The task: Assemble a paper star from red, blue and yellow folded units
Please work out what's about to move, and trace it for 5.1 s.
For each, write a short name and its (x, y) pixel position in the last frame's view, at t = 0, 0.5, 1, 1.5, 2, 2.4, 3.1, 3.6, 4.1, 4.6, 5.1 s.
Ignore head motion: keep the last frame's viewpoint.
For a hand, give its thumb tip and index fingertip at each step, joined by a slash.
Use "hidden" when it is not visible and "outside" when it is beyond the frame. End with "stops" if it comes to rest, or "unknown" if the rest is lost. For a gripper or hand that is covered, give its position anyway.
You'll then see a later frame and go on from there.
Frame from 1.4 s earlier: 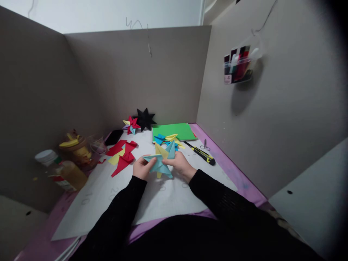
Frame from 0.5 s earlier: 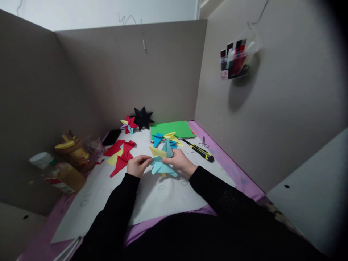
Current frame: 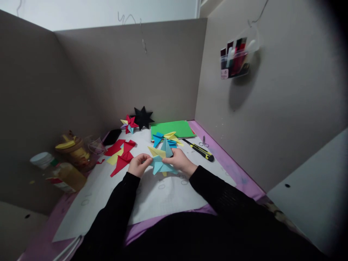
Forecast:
left hand: (153, 159)/(151, 161) (155, 161)/(152, 161) (156, 160)/(150, 163) (152, 158)/(150, 155) (158, 164)/(151, 152) (153, 159)/(150, 153) (150, 158)/(150, 156) (151, 159)/(149, 159) (151, 159)/(150, 161) (152, 160)/(153, 158) (152, 162)/(151, 162)

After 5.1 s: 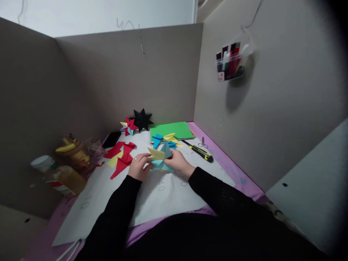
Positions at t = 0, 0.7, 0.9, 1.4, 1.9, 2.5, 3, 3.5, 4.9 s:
left hand: (152, 163)/(150, 163) (147, 161)/(146, 159) (146, 160)/(145, 158) (150, 163)/(151, 159) (152, 166)/(153, 160) (149, 162)/(151, 158) (149, 162)/(149, 160) (147, 158)/(147, 163) (157, 164)/(149, 153)

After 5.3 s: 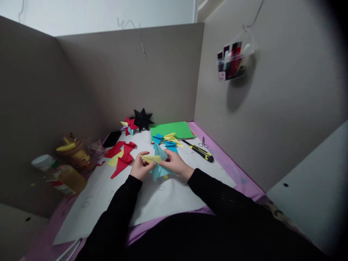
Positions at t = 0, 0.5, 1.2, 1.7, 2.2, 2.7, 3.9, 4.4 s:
light blue and yellow partial paper star: (159, 161) (160, 161) (159, 161) (163, 157) (165, 154) (166, 152) (160, 160) (160, 156)
left hand: (157, 163)/(149, 154) (154, 160)/(149, 154) (155, 161)/(149, 155) (150, 160)/(145, 153) (146, 157)/(145, 158) (143, 156)/(142, 158) (158, 163)/(156, 160) (157, 160)/(155, 159)
right hand: (158, 163)/(159, 158) (159, 164)/(160, 157) (160, 165)/(160, 159) (163, 158)/(163, 152) (165, 155)/(166, 149) (166, 153)/(167, 147) (159, 161)/(161, 150) (161, 156)/(168, 146)

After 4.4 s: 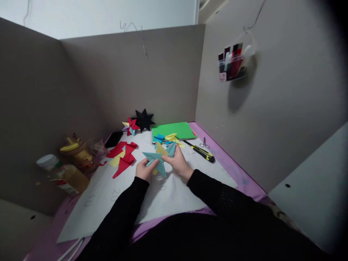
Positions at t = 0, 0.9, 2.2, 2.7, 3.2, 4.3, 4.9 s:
light blue and yellow partial paper star: (162, 156) (167, 149) (198, 127) (194, 129) (189, 133) (172, 146) (171, 147)
bright blue folded paper unit: (159, 138) (159, 138) (159, 138) hidden hidden (157, 158) (160, 158)
left hand: (159, 160)/(157, 159) (149, 157)/(150, 162) (152, 150)/(150, 150) unknown
right hand: (162, 156)/(169, 146) (168, 151)/(173, 142) (195, 131)/(198, 132) (194, 133)/(196, 134) (189, 137)/(191, 139) (172, 150)/(172, 147) (170, 151)/(169, 147)

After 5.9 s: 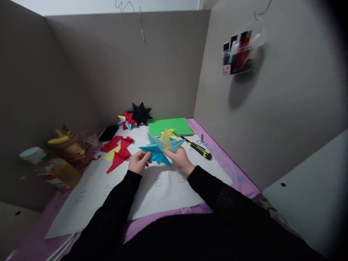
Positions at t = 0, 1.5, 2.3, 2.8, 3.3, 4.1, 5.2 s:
light blue and yellow partial paper star: (165, 144) (165, 143) (158, 150) (159, 149) (161, 148) (166, 144) (158, 152)
bright blue folded paper unit: (156, 154) (157, 154) (157, 164) (158, 164) (157, 162) (157, 155) (155, 167)
left hand: (151, 152)/(149, 158) (151, 153)/(143, 145) (153, 155)/(147, 160) (155, 155)/(149, 160) (152, 153)/(149, 156) (142, 151)/(140, 157) (154, 157)/(144, 164)
right hand: (164, 150)/(162, 144) (163, 151)/(163, 145) (161, 156)/(161, 156) (159, 157)/(161, 156) (160, 157)/(160, 149) (164, 153)/(164, 145) (158, 160)/(156, 153)

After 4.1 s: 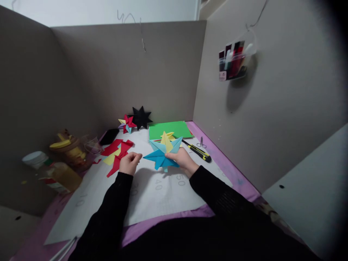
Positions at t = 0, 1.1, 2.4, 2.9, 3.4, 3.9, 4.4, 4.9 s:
light blue and yellow partial paper star: (166, 147) (158, 155) (162, 150) stops
bright blue folded paper unit: (158, 158) (156, 170) (155, 162) (156, 160) (155, 159) (154, 159) (157, 160) (157, 161)
left hand: (143, 155)/(140, 160) (155, 160)/(145, 167) (152, 159)/(144, 151) (150, 158)/(148, 158) (147, 159)/(149, 160) (148, 162)/(150, 163) (153, 162)/(153, 159) (154, 163)/(150, 159)
right hand: (165, 156)/(164, 148) (159, 163)/(157, 156) (161, 158)/(160, 150) stops

